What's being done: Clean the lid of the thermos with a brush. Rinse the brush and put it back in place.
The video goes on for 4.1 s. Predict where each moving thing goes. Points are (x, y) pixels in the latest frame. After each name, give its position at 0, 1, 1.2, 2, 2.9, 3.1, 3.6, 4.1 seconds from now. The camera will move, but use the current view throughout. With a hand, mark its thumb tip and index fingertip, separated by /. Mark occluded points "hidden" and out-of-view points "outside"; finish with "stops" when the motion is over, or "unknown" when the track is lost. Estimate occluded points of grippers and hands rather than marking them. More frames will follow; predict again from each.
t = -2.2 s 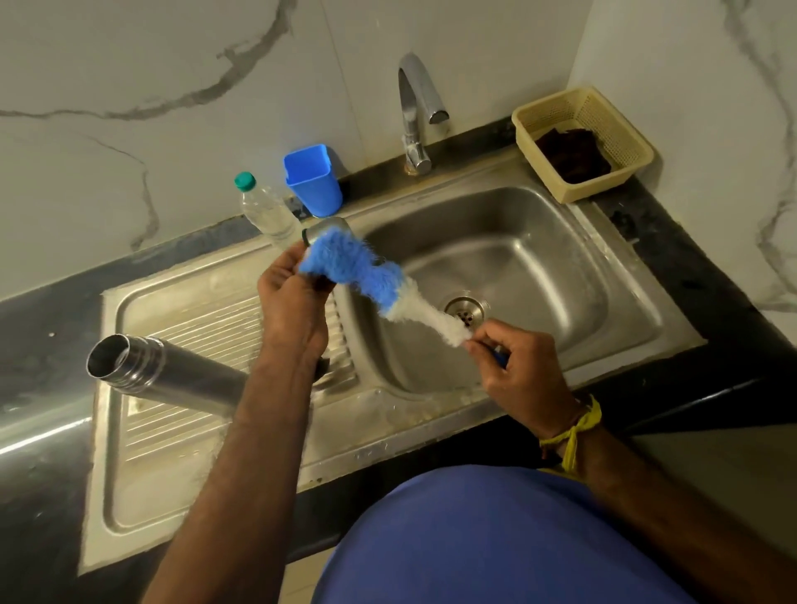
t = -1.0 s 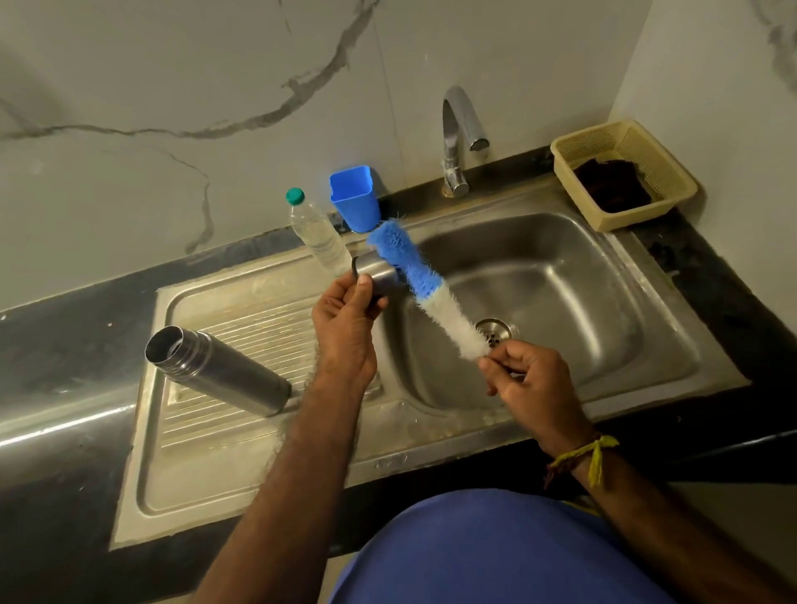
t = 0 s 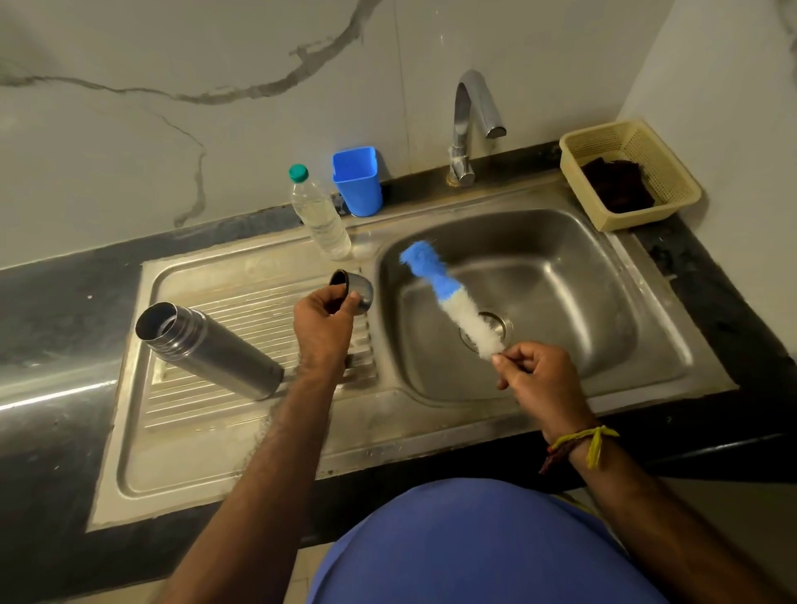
blue and white bottle brush: (478, 330) (522, 305) (533, 295) (509, 275) (514, 267) (535, 281) (552, 319) (502, 267)
steel cup-shaped thermos lid: (352, 291) (331, 304) stops
left hand: (355, 294)/(355, 292) (389, 262)/(366, 250) (442, 210)/(425, 204) (447, 167)/(462, 175) (394, 305)/(386, 283) (386, 310)/(377, 282) (392, 308)/(376, 274) (386, 326)/(376, 299)
right hand: (493, 355)/(494, 364) (528, 331)/(526, 344) (541, 318)/(533, 328) (527, 292)/(517, 299) (539, 287)/(539, 296) (560, 305)/(558, 313) (553, 331)/(559, 344) (526, 257)/(516, 262)

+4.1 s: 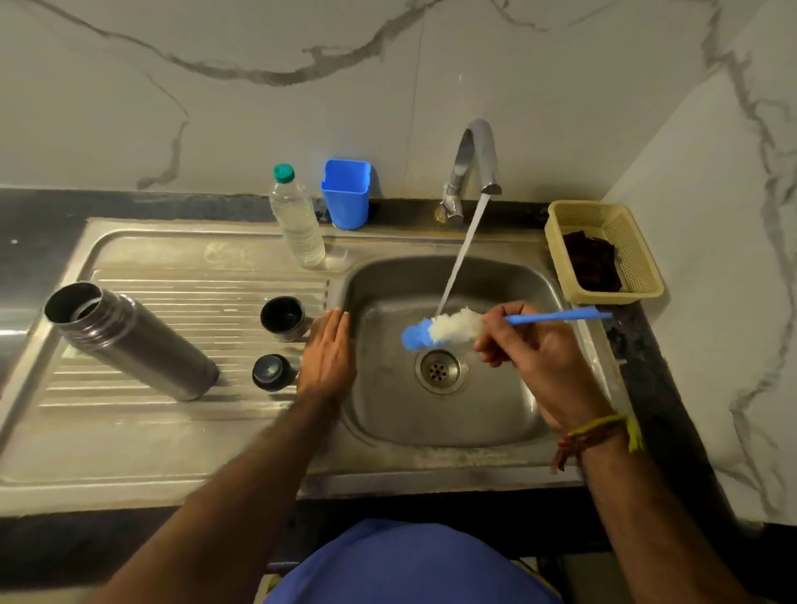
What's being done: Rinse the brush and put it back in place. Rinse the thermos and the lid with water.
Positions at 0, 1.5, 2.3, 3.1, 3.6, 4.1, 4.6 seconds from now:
blue and white bottle brush: (468, 325) (313, 133) stops
steel thermos body: (137, 345) (137, 345) (137, 345) (241, 304) (460, 324) (450, 268) (441, 278)
left hand: (341, 348)/(337, 317) (358, 346)/(350, 314) (190, 427)/(177, 406) (213, 372)/(180, 338) (383, 307)/(363, 263) (457, 299)/(441, 261) (464, 295)/(449, 265)
right hand: (493, 323)/(483, 325) (358, 116)/(374, 112) (234, 347)/(255, 325) (202, 297)/(251, 258) (443, 301)/(479, 280) (435, 248)/(464, 241) (426, 267)/(451, 239)

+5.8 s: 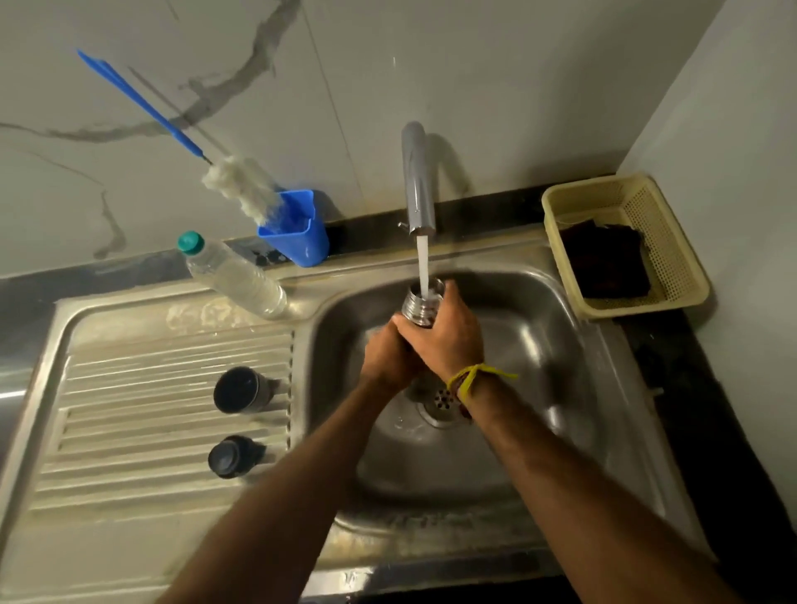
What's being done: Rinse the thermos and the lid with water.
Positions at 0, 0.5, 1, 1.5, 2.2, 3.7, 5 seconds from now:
steel thermos body: (421, 320) (414, 323) (424, 344) (429, 334) (423, 317) (425, 318) (430, 315)
left hand: (431, 348)/(417, 331) (428, 348)/(413, 329) (446, 370)/(409, 315) (423, 342)/(400, 301) (429, 282)/(418, 278) (421, 275)/(431, 273) (390, 265)/(382, 266)
right hand: (392, 315)/(430, 282) (387, 318)/(422, 282) (430, 291)/(457, 294) (458, 314)/(444, 339) (408, 351)/(424, 290) (397, 342)/(426, 297) (441, 334)/(464, 302)

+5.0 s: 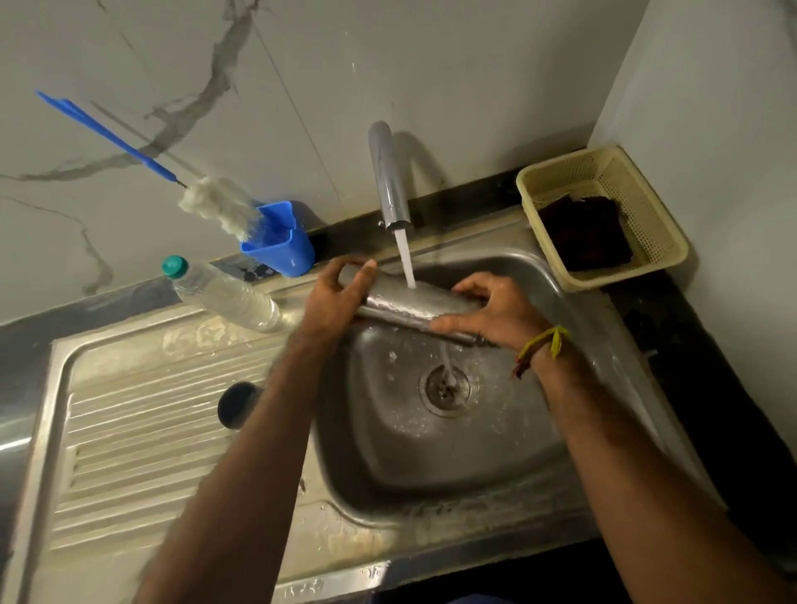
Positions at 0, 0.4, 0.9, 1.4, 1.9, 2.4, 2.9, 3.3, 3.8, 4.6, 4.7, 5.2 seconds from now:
steel thermos body: (421, 306) (421, 301) (420, 300) (431, 301) (438, 310) (414, 338) (432, 361) (449, 362) (453, 340) (223, 378) (153, 400) (105, 417)
left hand: (374, 261)/(367, 264) (375, 272)/(355, 273) (363, 277)/(360, 294) (376, 280)/(383, 267) (375, 272)/(375, 272) (346, 245)/(347, 228) (380, 247)/(386, 234) (386, 243)/(400, 234) (385, 249)/(397, 231) (280, 424)/(228, 391) (209, 434)/(161, 401) (160, 433)/(111, 421)
right hand: (432, 322)/(451, 289) (462, 272)/(469, 284) (445, 284)/(446, 278) (460, 279)/(442, 296) (473, 289)/(455, 301) (389, 334)/(417, 293) (448, 321)/(474, 304) (469, 330)/(455, 343) (471, 320)/(451, 333) (295, 371)/(303, 366) (288, 399)/(290, 389) (254, 419)/(261, 404)

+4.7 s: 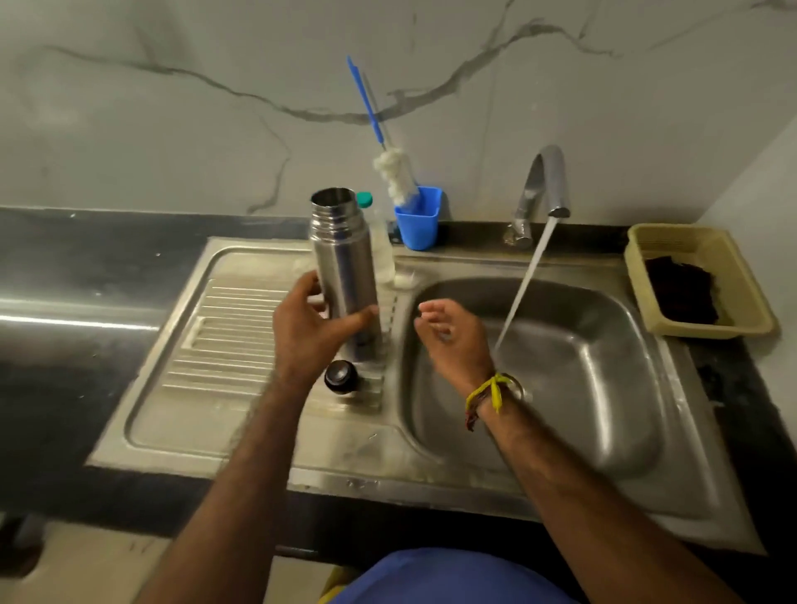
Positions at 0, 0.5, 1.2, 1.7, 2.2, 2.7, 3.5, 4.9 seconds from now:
steel thermos body: (346, 274) (277, 287) (297, 297) stops
steel cup-shaped thermos lid: (370, 316) (356, 323) (458, 329) (535, 271) (522, 280) (518, 280) (522, 294) (520, 296)
left hand: (377, 310)/(340, 282) (308, 314)/(274, 294) (335, 325)/(256, 288) (522, 269)/(514, 264) (512, 272)/(524, 275) (514, 273)/(519, 269) (520, 274)/(531, 278) (468, 307)/(462, 297)
right hand: (418, 320)/(420, 315) (361, 341)/(366, 333) (453, 347)/(461, 343) (520, 288)/(522, 293) (512, 303)/(505, 304) (515, 300)/(506, 293) (524, 287)/(511, 290) (500, 309)/(516, 312)

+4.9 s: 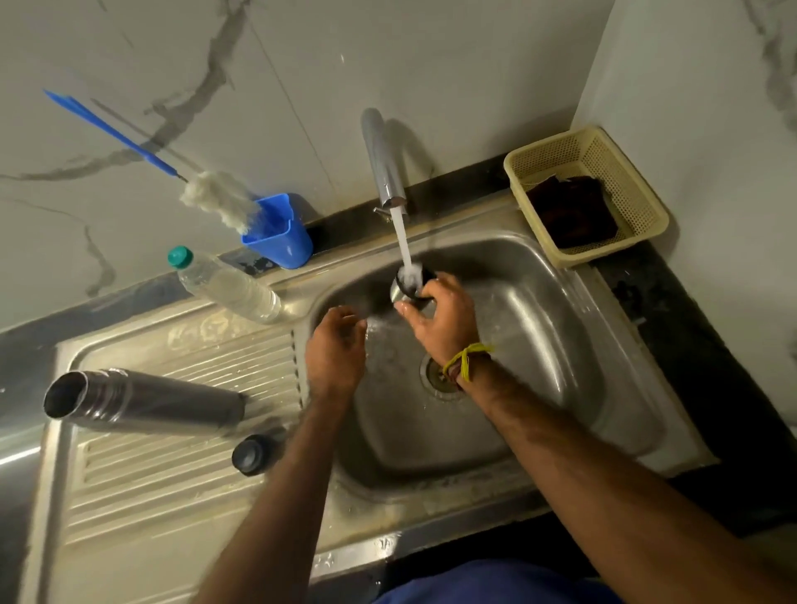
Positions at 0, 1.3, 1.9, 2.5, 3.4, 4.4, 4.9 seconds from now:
steel cup-shaped thermos lid: (412, 286) (271, 388) stops
black thermos stopper: (255, 453) (255, 453) (317, 427) (423, 280) (411, 291) (414, 294) (401, 287)
left hand: (362, 321)/(354, 311) (208, 502)/(188, 485) (235, 465)/(223, 443) (398, 299)/(395, 289) (396, 265)/(409, 272) (397, 274)/(399, 274) (392, 276)/(390, 277)
right hand: (397, 309)/(416, 304) (269, 424)/(271, 384) (306, 442)/(304, 418) (399, 289)/(417, 267) (415, 270)/(414, 271) (423, 263)/(398, 281) (415, 269)/(403, 278)

